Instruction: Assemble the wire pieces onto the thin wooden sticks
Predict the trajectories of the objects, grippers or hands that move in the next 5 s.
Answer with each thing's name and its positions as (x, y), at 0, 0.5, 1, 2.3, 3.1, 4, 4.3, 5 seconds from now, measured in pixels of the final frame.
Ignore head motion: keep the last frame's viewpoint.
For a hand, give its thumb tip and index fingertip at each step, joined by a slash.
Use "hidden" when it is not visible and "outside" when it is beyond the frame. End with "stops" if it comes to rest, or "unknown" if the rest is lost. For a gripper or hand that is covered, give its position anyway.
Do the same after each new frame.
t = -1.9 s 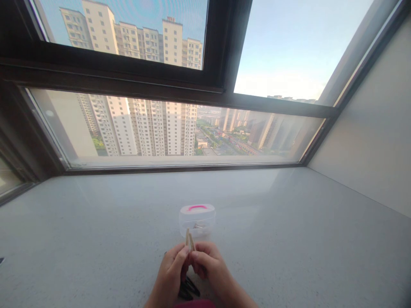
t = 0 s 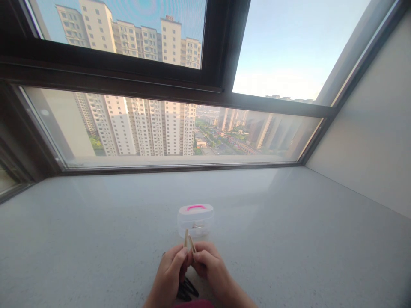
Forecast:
thin wooden stick: (186, 239) (184, 241) (184, 240) (183, 239) (181, 238) (166, 233) (162, 233) (172, 234)
thin wooden stick: (192, 245) (192, 247) (192, 246) (191, 241) (192, 237) stops
left hand: (189, 247)/(184, 266) (187, 250)/(185, 268) (187, 254)/(186, 267) (188, 250)/(188, 264) (185, 249)/(181, 268) (169, 244)/(173, 259) (167, 243)/(171, 255) (177, 244)/(181, 256)
right hand: (195, 257)/(194, 266) (197, 260)/(192, 265) (198, 264)/(191, 265) (191, 254)/(190, 260) (191, 247)/(189, 258) (192, 246)/(192, 259) (192, 247)/(191, 258) (191, 248)/(189, 259)

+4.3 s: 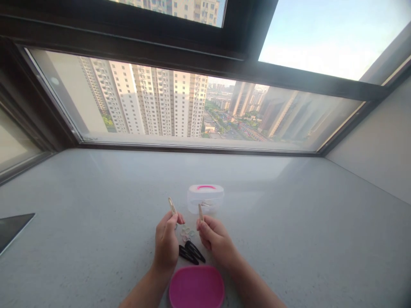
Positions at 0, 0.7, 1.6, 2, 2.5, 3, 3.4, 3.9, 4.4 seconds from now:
thin wooden stick: (172, 206) (182, 208) (183, 208) (186, 210) (189, 212) (192, 213) (196, 222) stops
thin wooden stick: (200, 213) (200, 213) (200, 213) (200, 213) (194, 219) (198, 219) (203, 221) (200, 221) (198, 229)
left hand: (177, 215)/(180, 226) (186, 217)/(190, 228) (187, 217)/(191, 227) (189, 218)/(189, 231) (193, 221)/(191, 235) (196, 223)/(200, 234) (195, 231)/(198, 244) (198, 225)/(198, 242) (197, 227)/(199, 243)
right hand: (201, 221)/(199, 230) (200, 222)/(197, 231) (200, 221)/(196, 230) (200, 222)/(195, 232) (197, 226)/(194, 240) (197, 228)/(202, 244) (202, 231)/(205, 245) (200, 231)/(205, 249) (198, 239)/(204, 251)

